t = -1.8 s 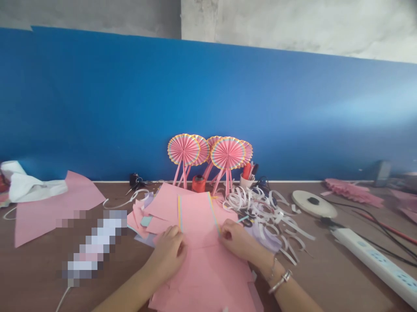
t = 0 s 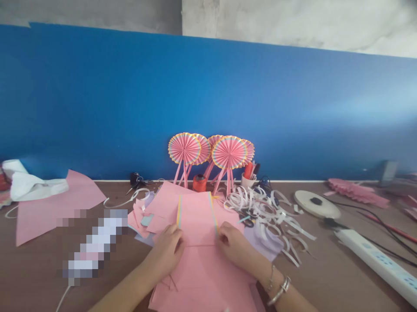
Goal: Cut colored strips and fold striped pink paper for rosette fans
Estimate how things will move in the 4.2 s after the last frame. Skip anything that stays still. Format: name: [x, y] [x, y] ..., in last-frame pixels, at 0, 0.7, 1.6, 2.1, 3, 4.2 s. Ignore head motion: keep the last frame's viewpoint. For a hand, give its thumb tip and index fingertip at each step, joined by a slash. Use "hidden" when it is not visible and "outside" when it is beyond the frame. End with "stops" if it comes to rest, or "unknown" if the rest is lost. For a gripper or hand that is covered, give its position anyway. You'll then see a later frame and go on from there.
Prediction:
pink paper with yellow and blue stripes: [197, 219] [197, 218] [197, 219] [196, 219] [182, 210] [164, 204]
left hand: [180, 241]/[182, 248] [190, 247]/[200, 244] [171, 257]/[178, 258] [165, 243]/[173, 248] [176, 227]/[179, 229] [172, 237]/[177, 242]
right hand: [224, 241]/[223, 245] [215, 246]/[208, 246] [223, 252]/[221, 257] [219, 245]/[217, 248] [218, 231]/[214, 231] [212, 204]/[203, 192]

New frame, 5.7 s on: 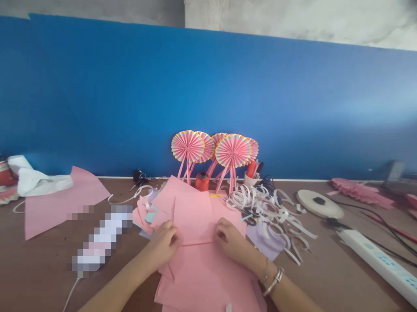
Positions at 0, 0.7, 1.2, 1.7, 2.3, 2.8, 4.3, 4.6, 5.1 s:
pink paper with yellow and blue stripes: [194, 218] [194, 218] [194, 217] [194, 216] [179, 212] [193, 217] [197, 217] stops
left hand: [177, 237]/[177, 245] [177, 239]/[184, 237] [176, 245]/[178, 254] [169, 235]/[175, 245] [181, 231]/[182, 240] [183, 238]/[198, 227] [179, 233]/[178, 241] stops
right hand: [221, 236]/[222, 241] [221, 238]/[216, 239] [217, 244]/[214, 249] [218, 238]/[217, 244] [215, 241]/[207, 238] [209, 246]/[202, 235] [221, 232]/[223, 237] stops

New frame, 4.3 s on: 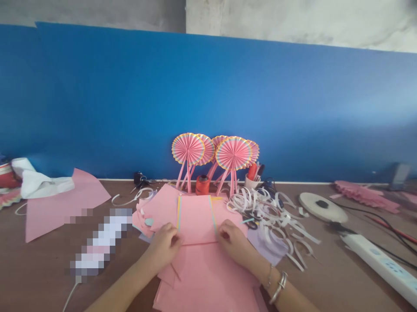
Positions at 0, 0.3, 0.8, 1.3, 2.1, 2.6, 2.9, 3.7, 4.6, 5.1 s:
pink paper with yellow and blue stripes: [197, 220] [197, 219] [196, 220] [196, 220] [196, 220] [192, 217] [194, 224] [183, 263] [192, 224] [196, 225]
left hand: [178, 237]/[177, 245] [177, 237]/[177, 243] [176, 238]/[177, 244] [176, 239]/[180, 242] [172, 243]/[174, 255] [190, 235]/[189, 254] [183, 229]/[173, 244] [166, 234]/[176, 232] [190, 247]/[191, 252] [178, 244]/[178, 255]
right hand: [221, 236]/[224, 242] [222, 235]/[223, 241] [222, 236]/[222, 240] [223, 237]/[219, 238] [222, 243]/[220, 248] [217, 242]/[208, 244] [209, 252]/[200, 234] [219, 233]/[211, 219] [216, 246]/[213, 250] [222, 247]/[217, 252]

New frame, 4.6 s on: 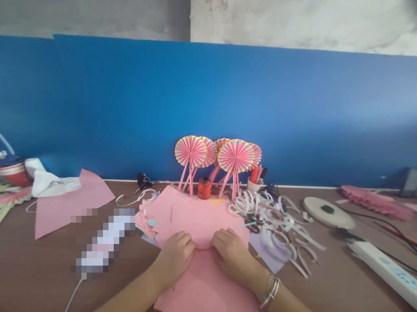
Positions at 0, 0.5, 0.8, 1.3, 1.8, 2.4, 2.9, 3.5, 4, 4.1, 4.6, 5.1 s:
pink paper with yellow and blue stripes: [194, 225] [198, 227] [198, 226] [197, 225] [197, 224] [197, 225] [197, 223] [197, 221] [191, 223] [182, 222] [156, 215] [203, 220]
left hand: [192, 249]/[192, 254] [179, 246]/[180, 256] [175, 243]/[176, 249] [171, 241]/[175, 246] [172, 241]/[176, 246] [185, 248]/[195, 249] [167, 238]/[175, 246] [187, 224]/[193, 236] [185, 230]/[186, 236] [178, 227]/[178, 234] [154, 221]/[157, 222] [191, 240]/[194, 244]
right hand: [217, 249]/[215, 252] [224, 250]/[218, 254] [223, 246]/[215, 248] [223, 243]/[216, 244] [222, 242]/[216, 240] [215, 248]/[209, 252] [222, 243]/[217, 250] [219, 242]/[210, 244] [218, 242]/[209, 231] [218, 243]/[210, 224] [224, 230]/[223, 218] [214, 252]/[207, 238]

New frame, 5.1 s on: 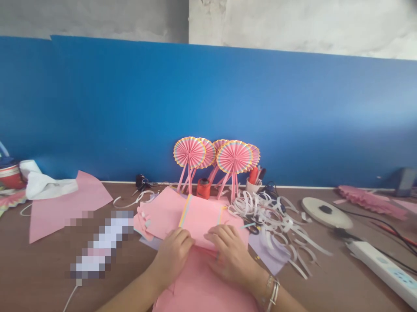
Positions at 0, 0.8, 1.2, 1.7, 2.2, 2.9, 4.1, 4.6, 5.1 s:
pink paper with yellow and blue stripes: [203, 222] [199, 227] [199, 226] [200, 226] [199, 226] [199, 226] [200, 227] [199, 231] [200, 231]
left hand: [190, 243]/[194, 247] [182, 244]/[187, 249] [181, 242]/[185, 245] [179, 243]/[184, 246] [183, 244]/[198, 240] [175, 244]/[181, 254] [188, 240]/[197, 235] [185, 249]/[188, 257] [182, 246]/[187, 253]
right hand: [214, 254]/[207, 240] [224, 243]/[221, 248] [222, 241]/[220, 243] [221, 241]/[219, 240] [223, 241]/[213, 236] [224, 247]/[221, 255] [212, 256]/[206, 241] [222, 248]/[216, 257] [224, 245]/[221, 252]

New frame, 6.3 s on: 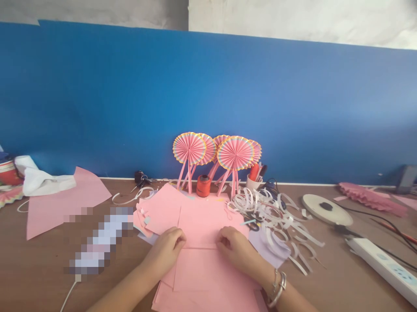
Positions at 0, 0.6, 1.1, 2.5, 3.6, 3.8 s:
pink paper with yellow and blue stripes: [200, 228] [201, 228] [201, 225] [191, 231] [196, 230] [197, 230]
left hand: [180, 242]/[183, 248] [179, 246]/[188, 251] [169, 238]/[178, 247] [188, 249]/[197, 236] [180, 244]/[186, 252] [179, 245]/[184, 251]
right hand: [226, 246]/[221, 248] [221, 248]/[215, 256] [226, 238]/[215, 240] [205, 260]/[200, 251] [224, 245]/[221, 251] [222, 241]/[221, 249]

